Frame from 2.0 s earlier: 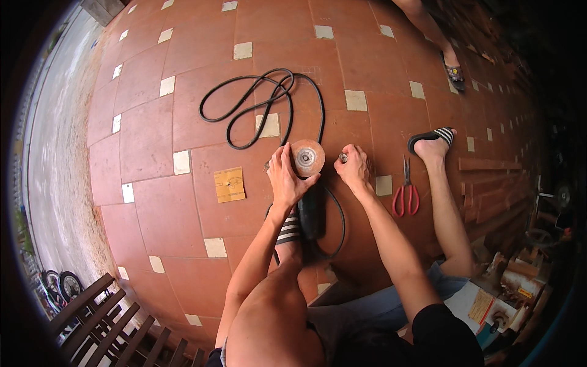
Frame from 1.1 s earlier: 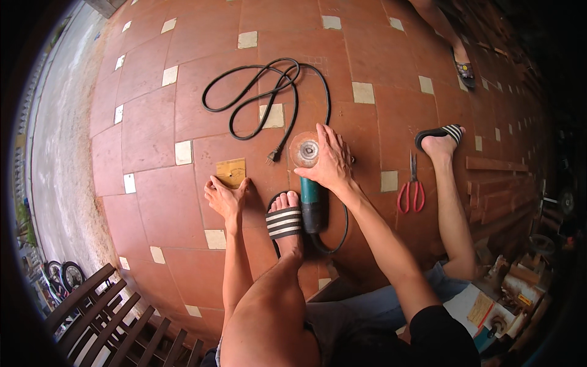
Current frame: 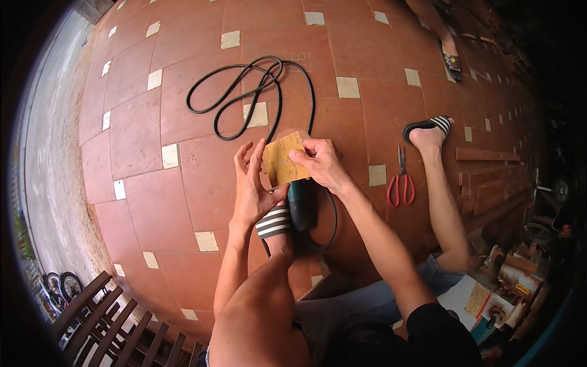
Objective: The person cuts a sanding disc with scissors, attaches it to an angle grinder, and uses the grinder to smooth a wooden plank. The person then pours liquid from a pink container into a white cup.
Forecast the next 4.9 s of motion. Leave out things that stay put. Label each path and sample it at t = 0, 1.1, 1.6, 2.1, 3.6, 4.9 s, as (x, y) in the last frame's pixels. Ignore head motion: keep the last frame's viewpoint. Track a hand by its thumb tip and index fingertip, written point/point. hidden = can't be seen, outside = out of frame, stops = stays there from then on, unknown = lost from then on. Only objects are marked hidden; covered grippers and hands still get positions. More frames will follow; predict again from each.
sandpaper sheet, maroon with yellow back: (285, 160) (296, 157) (292, 148) (293, 146) stops
left hand: (285, 186)/(268, 141) (288, 156)/(283, 154) (285, 147)/(269, 135) (287, 146)/(276, 138) (290, 151)/(284, 136) (298, 160)/(288, 144)
right hand: (291, 152)/(293, 160) (303, 156)/(309, 159) (298, 148)/(311, 131) (298, 145)/(310, 134) (298, 142)/(312, 134) (297, 153)/(301, 141)

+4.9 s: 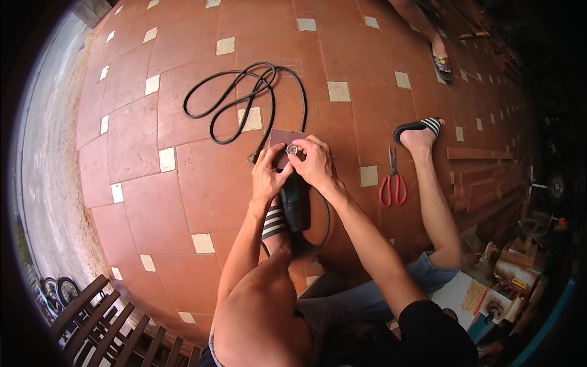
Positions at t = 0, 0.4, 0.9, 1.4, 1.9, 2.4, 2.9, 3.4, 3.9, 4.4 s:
teal angle grinder with black cord: (293, 188) (295, 187) (294, 186) (300, 188) (301, 192) (303, 197) (301, 196) (302, 194) (299, 197) (298, 198)
sandpaper sheet, maroon with yellow back: (288, 145) (286, 144) (286, 150) (298, 154) (311, 151) (315, 151) (313, 151) (311, 152) (307, 155) (305, 157)
small metal lock nut: (292, 150) (290, 147) (290, 150) (301, 153) (312, 151) (316, 152) (313, 152) (311, 151) (308, 153) (305, 154)
left hand: (292, 162)/(283, 146) (296, 162)/(285, 146) (300, 165)/(278, 147) (306, 169)/(286, 153) (311, 163)/(293, 152) (315, 166)/(295, 154) (312, 167)/(293, 156) (311, 166)/(291, 154) (305, 173)/(292, 163) (306, 169)/(288, 155)
right hand: (292, 155)/(295, 144) (290, 150)/(295, 144) (292, 153)/(295, 149) (290, 145)/(284, 134) (314, 148)/(322, 135) (316, 152)/(325, 149) (312, 149)/(317, 144) (306, 151)/(303, 140) (277, 153)/(272, 138) (284, 113)/(294, 111)

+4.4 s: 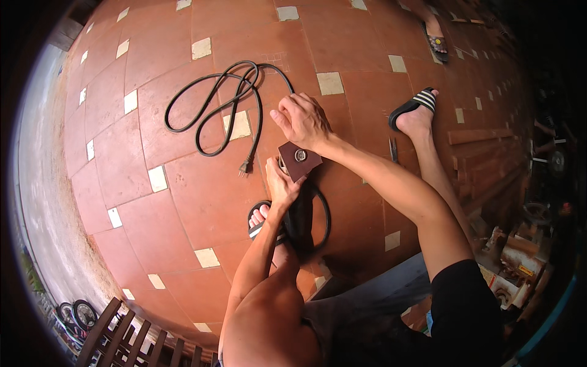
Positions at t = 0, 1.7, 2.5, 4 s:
teal angle grinder with black cord: (297, 202) (287, 187) (234, 183) (249, 220)
sandpaper sheet, maroon with yellow back: (300, 158) (274, 155) (181, 179) (263, 148)
small metal lock nut: (300, 155) (274, 155) hidden hidden
red-handled scissors: (393, 158) (392, 164) (358, 165) (305, 188)
left hand: (302, 171)/(282, 158) (291, 185)/(265, 160) (256, 173)/(211, 165) (230, 239)/(255, 190)
right hand: (271, 119)/(282, 114) (378, 180)/(399, 171) (345, 174)/(355, 176) (296, 195)/(306, 198)

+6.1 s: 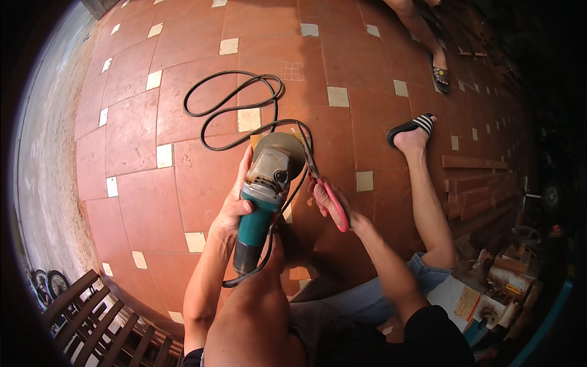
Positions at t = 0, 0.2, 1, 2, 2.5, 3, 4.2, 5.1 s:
teal angle grinder with black cord: (261, 199) (263, 200) (269, 200) (273, 207) (277, 206) (280, 211) stops
sandpaper sheet, maroon with yellow back: (275, 140) (278, 141) (285, 140) (292, 145) (298, 146) (303, 152) (304, 156) hidden
red-handled scissors: (321, 182) (323, 182) (328, 194) (335, 186) (336, 196) (341, 198) (335, 202) (335, 199)
left hand: (253, 209)/(254, 149) (255, 210)/(257, 148) (263, 203)/(259, 152) (266, 216)/(268, 155) (272, 213)/(276, 155) (275, 216)/(283, 163) (275, 210)/(276, 159) (281, 216)/(279, 161)
right hand: (314, 184)/(313, 192) (314, 187)/(320, 195) (316, 198)/(325, 202) (326, 196)/(335, 200) (328, 207)/(337, 210) (333, 207)/(339, 211) (328, 210)/(333, 217) (327, 205)/(327, 212)

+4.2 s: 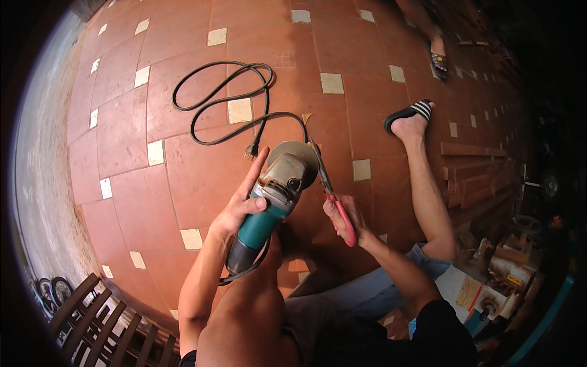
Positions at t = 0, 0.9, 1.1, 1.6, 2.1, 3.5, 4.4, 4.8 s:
teal angle grinder with black cord: (269, 205) (271, 209) (269, 209) (267, 200) (234, 169) hidden (413, 73) (328, 138)
sandpaper sheet, maroon with yellow back: (295, 147) hidden hidden hidden hidden hidden (410, 25) (318, 106)
small metal lock nut: hidden hidden hidden hidden hidden hidden (414, 24) (320, 106)
red-handled scissors: (330, 194) (329, 191) (329, 194) (325, 188) (385, 183) hidden (388, 187) (388, 187)
left hand: (267, 206)/(267, 150) (272, 212)/(270, 153) (270, 210)/(270, 158) (253, 200)/(268, 175) (218, 153)/(235, 137) (255, 228)/(245, 214) (168, 283)/(169, 288) (168, 256)/(166, 255)
right hand: (323, 203)/(329, 209) (322, 197)/(323, 204) (321, 203)/(329, 207) (316, 195)/(326, 208) (362, 186)/(376, 184) unknown

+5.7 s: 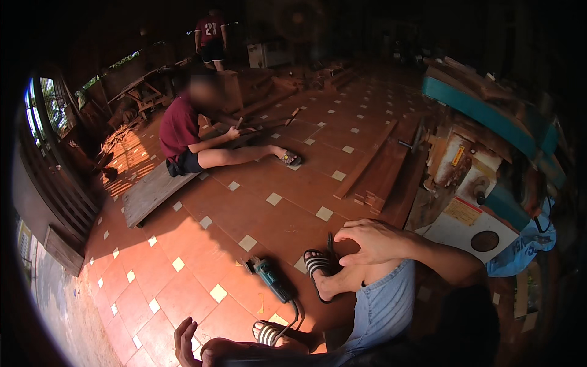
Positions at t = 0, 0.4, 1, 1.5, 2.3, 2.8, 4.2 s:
dark wooden plank piece: hidden hidden hidden (470, 118) (449, 116) hidden (485, 103)
left hand: (210, 348)/(193, 323) (227, 325)/(217, 313) (197, 302)/(194, 305) (174, 308)/(174, 319) (187, 159)/(187, 175) (148, 269)/(151, 284) (135, 169)/(137, 182)
right hand: (343, 261)/(340, 240) (310, 247)/(315, 239) (307, 242)/(315, 242) (345, 206)/(355, 215) (477, 94)/(480, 100) (480, 120)/(483, 123) (480, 87)/(487, 99)

